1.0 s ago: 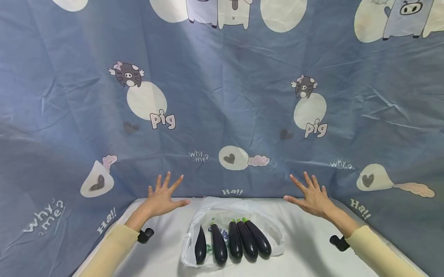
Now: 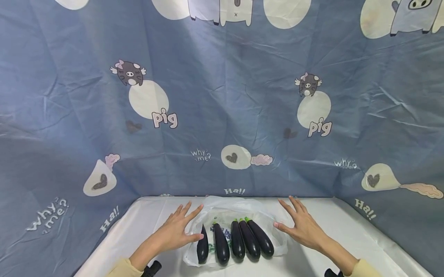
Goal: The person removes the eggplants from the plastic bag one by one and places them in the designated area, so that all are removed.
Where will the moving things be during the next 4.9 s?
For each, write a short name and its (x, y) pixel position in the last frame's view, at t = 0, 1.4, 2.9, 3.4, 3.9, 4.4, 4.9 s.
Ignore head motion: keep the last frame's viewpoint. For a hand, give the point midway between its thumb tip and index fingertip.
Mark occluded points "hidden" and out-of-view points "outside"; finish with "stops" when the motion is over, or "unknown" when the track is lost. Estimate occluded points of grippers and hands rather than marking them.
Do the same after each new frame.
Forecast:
left hand: (197, 219) (199, 237) (195, 229) stops
right hand: (273, 211) (265, 243) (264, 228) (262, 227) (261, 234) (260, 239) (258, 239)

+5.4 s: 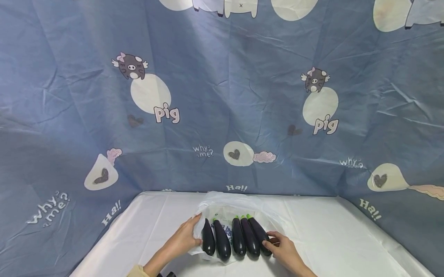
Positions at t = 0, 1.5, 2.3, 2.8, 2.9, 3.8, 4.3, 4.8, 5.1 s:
dark purple eggplant: (261, 236) (265, 239) (266, 242) (268, 231) (270, 229) (284, 215) (291, 213) (293, 216) (293, 219)
right hand: (260, 237) (263, 241) (266, 244) (269, 234) (271, 232) (285, 217) (292, 215) (293, 218) (293, 220)

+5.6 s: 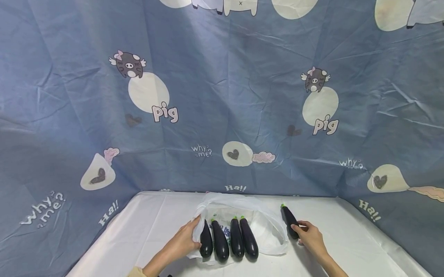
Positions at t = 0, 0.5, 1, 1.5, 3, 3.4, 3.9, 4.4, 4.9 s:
right hand: (291, 223) (291, 225) (293, 225) (294, 225) (292, 210) (285, 207) (272, 213) (261, 218) (252, 227)

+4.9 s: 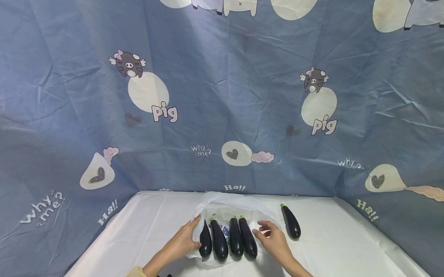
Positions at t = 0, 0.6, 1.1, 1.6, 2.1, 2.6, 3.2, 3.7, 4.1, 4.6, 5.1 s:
right hand: (251, 226) (245, 232) (244, 236) (243, 237) (244, 237) (245, 237) (245, 238) (248, 237) (248, 238) (250, 238) (253, 235)

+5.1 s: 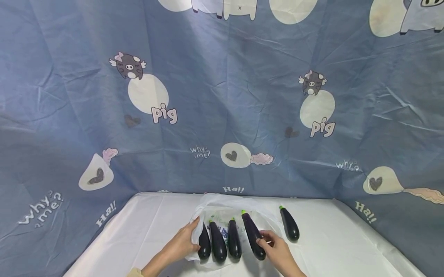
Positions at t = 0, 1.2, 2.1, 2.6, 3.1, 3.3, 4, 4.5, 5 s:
dark purple eggplant: (254, 235) (271, 220) (297, 209) (302, 213) (302, 217) (301, 219) (302, 222) stops
right hand: (252, 236) (271, 220) (297, 210) (301, 213) (301, 217) (301, 220) (302, 222) (301, 224) (301, 226)

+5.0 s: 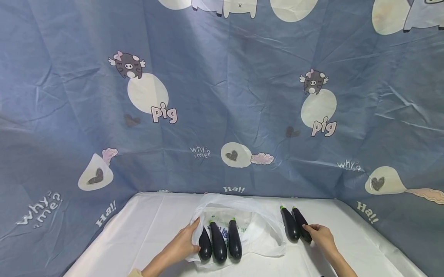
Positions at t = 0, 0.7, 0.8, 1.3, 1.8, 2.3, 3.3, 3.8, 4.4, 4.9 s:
right hand: (302, 226) (306, 223) (307, 222) (307, 214) (293, 214) (282, 219) (256, 225) (244, 231) (234, 239) (231, 241)

